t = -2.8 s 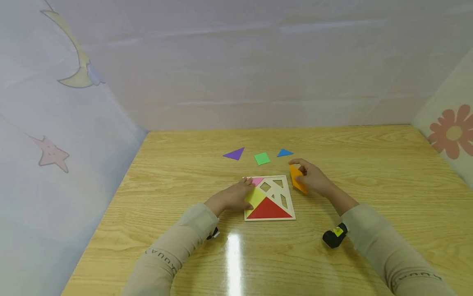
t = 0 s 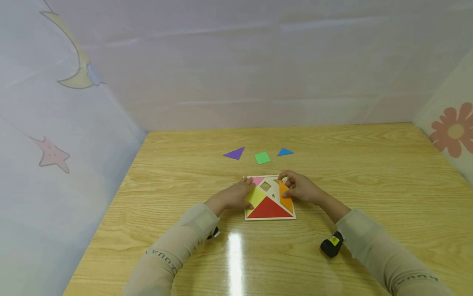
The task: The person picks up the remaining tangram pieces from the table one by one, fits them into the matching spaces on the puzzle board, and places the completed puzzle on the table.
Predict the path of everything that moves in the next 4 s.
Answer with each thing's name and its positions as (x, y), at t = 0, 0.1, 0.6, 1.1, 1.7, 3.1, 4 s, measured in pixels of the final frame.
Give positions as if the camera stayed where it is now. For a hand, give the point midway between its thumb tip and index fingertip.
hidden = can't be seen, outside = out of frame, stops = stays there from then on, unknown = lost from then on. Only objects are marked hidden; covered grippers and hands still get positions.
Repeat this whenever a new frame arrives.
right hand: (285, 188) (285, 190) (284, 193) (283, 194) (283, 195) (281, 179) (278, 170)

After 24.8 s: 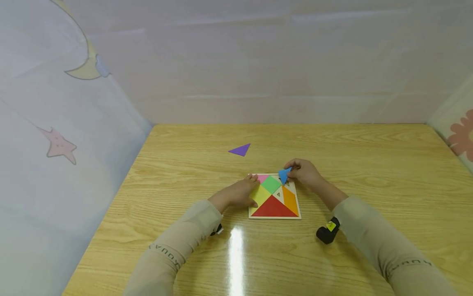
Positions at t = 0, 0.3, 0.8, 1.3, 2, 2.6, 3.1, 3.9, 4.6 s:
blue triangle tangram piece: hidden (282, 178) (280, 184) (280, 188) (279, 192) stops

